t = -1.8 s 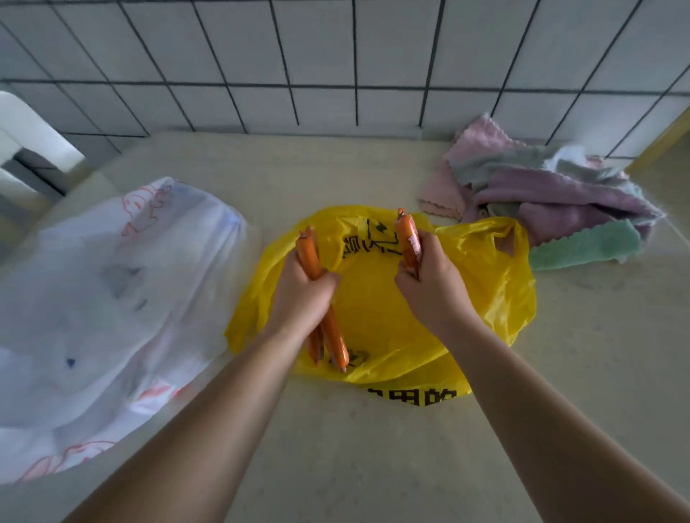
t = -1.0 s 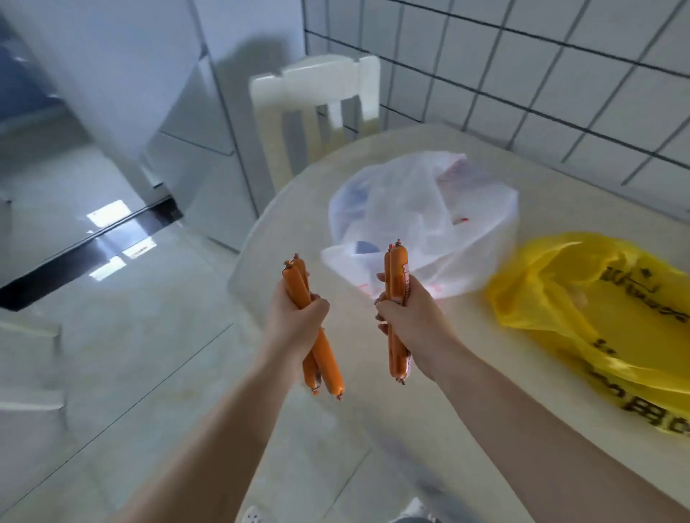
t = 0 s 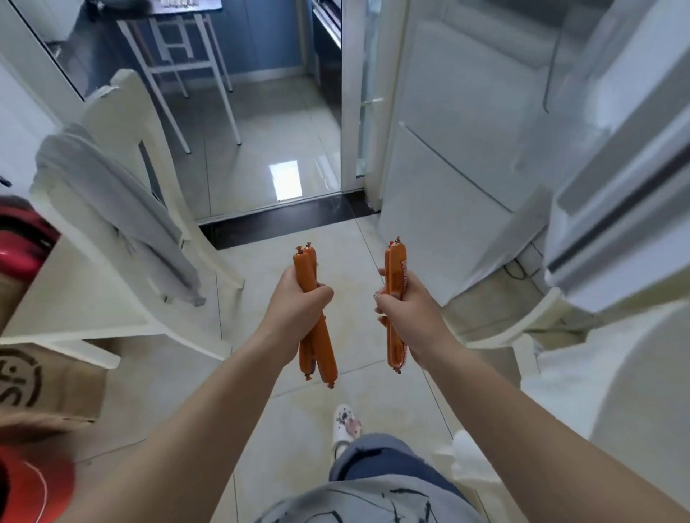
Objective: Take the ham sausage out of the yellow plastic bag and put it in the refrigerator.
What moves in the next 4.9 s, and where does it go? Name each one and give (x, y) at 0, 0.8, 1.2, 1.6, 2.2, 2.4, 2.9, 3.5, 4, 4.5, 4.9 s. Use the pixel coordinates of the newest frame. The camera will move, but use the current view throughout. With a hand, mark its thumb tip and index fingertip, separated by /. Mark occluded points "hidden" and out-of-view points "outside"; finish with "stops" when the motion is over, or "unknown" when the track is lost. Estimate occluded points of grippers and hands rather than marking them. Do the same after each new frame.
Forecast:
bunch of orange ham sausages: (314, 316) (341, 77) outside outside outside outside outside outside outside outside outside
bunch of orange ham sausages: (396, 305) (401, 89) (470, 8) outside outside outside outside outside outside outside outside
left hand: (336, 284)/(317, 259) (361, 68)/(357, 51) outside outside outside outside outside outside outside outside outside
right hand: (376, 290)/(374, 271) (395, 76)/(400, 66) outside outside outside outside outside outside outside outside outside

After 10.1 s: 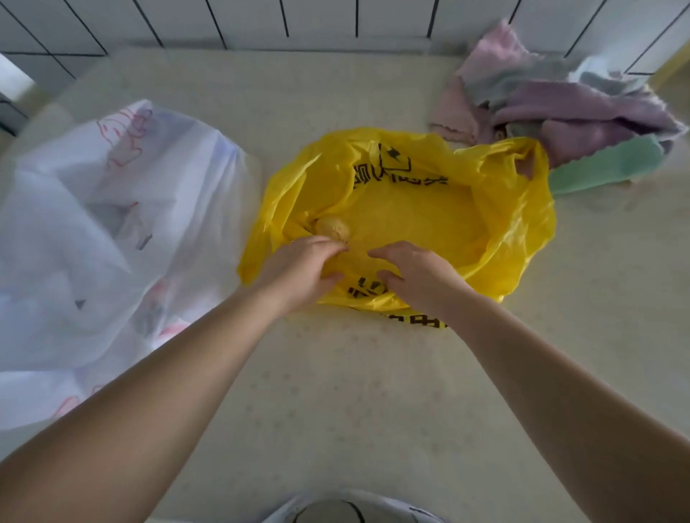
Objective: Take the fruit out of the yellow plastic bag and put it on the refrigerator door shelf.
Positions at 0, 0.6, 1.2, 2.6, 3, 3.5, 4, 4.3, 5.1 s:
round yellow fruit: hidden (291, 260) (298, 259) outside outside outside outside hidden outside
round yellow fruit: (332, 230) (332, 230) (328, 231) outside outside outside hidden hidden outside
yellow plastic bag: (401, 221) (397, 222) (214, 331) stops
left hand: (341, 273)/(346, 245) (293, 290)/(288, 279) (308, 267)/(297, 230) outside outside outside unknown
right hand: (378, 267)/(366, 243) (331, 282)/(323, 266) (325, 248)/(323, 207) outside outside outside unknown

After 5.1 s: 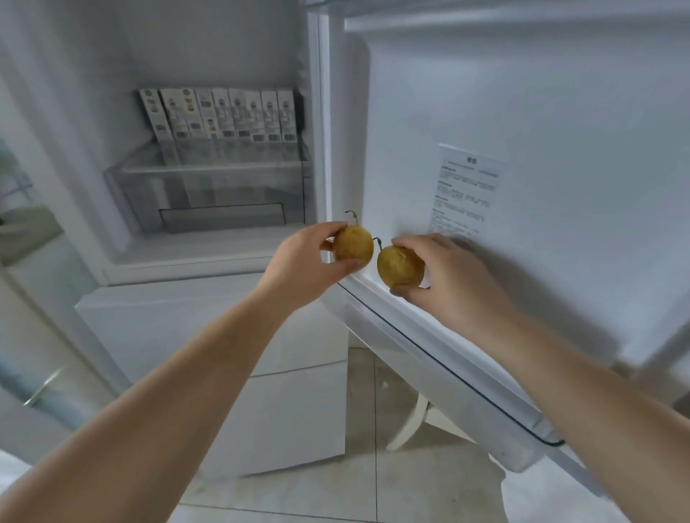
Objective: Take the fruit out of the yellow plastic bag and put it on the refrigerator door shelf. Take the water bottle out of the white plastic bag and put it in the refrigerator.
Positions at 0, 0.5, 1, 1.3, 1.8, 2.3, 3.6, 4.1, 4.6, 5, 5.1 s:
round yellow fruit: (353, 245) (355, 267) (356, 274) (351, 276) (340, 276) (340, 276) hidden hidden hidden hidden hidden
round yellow fruit: (400, 266) (382, 292) (378, 293) (379, 294) (375, 295) (375, 295) hidden hidden hidden hidden hidden
white plastic bag: (657, 340) (657, 340) (657, 340) (657, 340) (657, 340) (657, 340) (657, 340) (657, 340) (657, 340) (671, 347) (672, 347)
left hand: (366, 261)/(353, 222) (361, 278)/(354, 260) (364, 289)/(354, 270) (360, 274)/(363, 256) (366, 290)/(366, 281) (369, 312)/(375, 298) outside outside outside outside outside
right hand: (390, 287)/(391, 237) (371, 299)/(375, 274) (362, 298)/(375, 270) (367, 298)/(377, 278) (376, 302)/(380, 295) (407, 337)/(401, 320) outside outside outside outside outside

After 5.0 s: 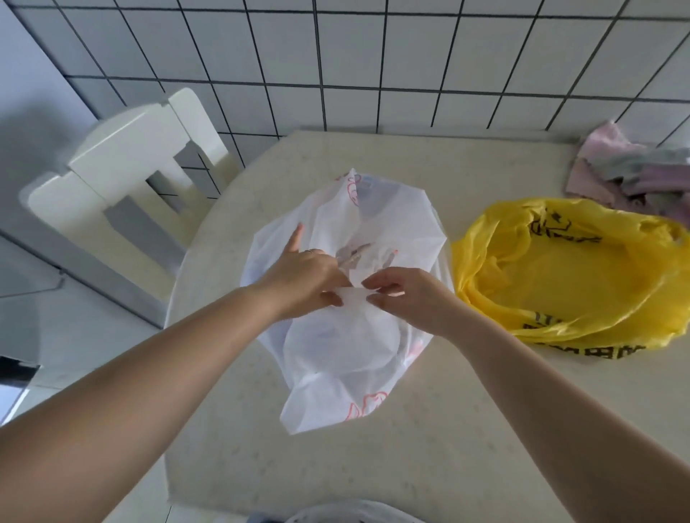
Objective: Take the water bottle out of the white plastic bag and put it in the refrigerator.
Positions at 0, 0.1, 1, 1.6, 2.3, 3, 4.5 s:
blue water bottle with blue cap: hidden hidden (308, 301) (308, 301) (308, 301) (317, 303) (279, 251)
clear water bottle with red and white label: hidden hidden hidden (369, 312) (369, 312) (370, 312) (370, 228)
white plastic bag: (347, 297) (346, 297) (327, 302) (338, 301) (333, 299) (343, 290) (343, 290)
left hand: (343, 294)/(356, 282) (322, 287)/(342, 285) (284, 311)/(301, 287) (284, 413)/(311, 399) (302, 390)/(308, 385) (321, 313)/(338, 284) (291, 259)/(272, 228)
right hand: (370, 297)/(363, 280) (375, 291)/(350, 274) (362, 338)/(336, 320) (403, 383)/(371, 378) (397, 398)/(400, 381) (370, 334)/(348, 309) (369, 246)/(386, 211)

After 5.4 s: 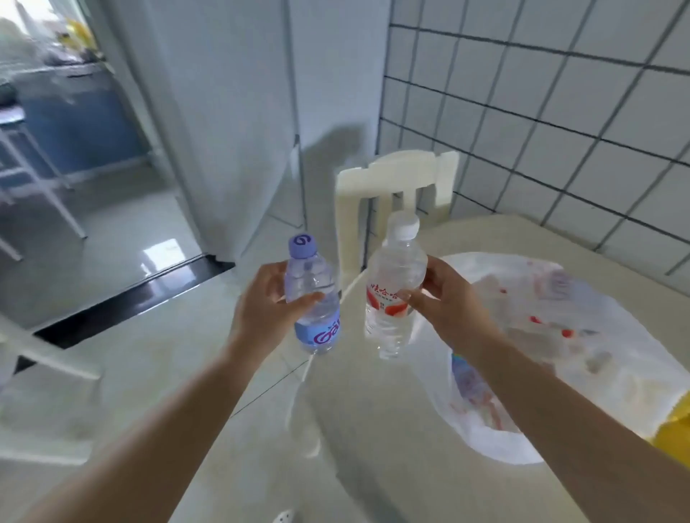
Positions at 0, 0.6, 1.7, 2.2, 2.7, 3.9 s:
blue water bottle with blue cap: (313, 295) (32, 318) (93, 67) (177, 11) outside (251, 2)
clear water bottle with red and white label: (394, 287) (76, 309) (113, 51) outside outside outside
left hand: (324, 296)/(307, 270) (21, 312)/outside (85, 53)/(73, 42) outside outside (250, 11)/outside
right hand: (397, 295)/(404, 262) (85, 313)/(102, 282) (109, 41)/(124, 48) outside outside (267, 27)/(269, 6)

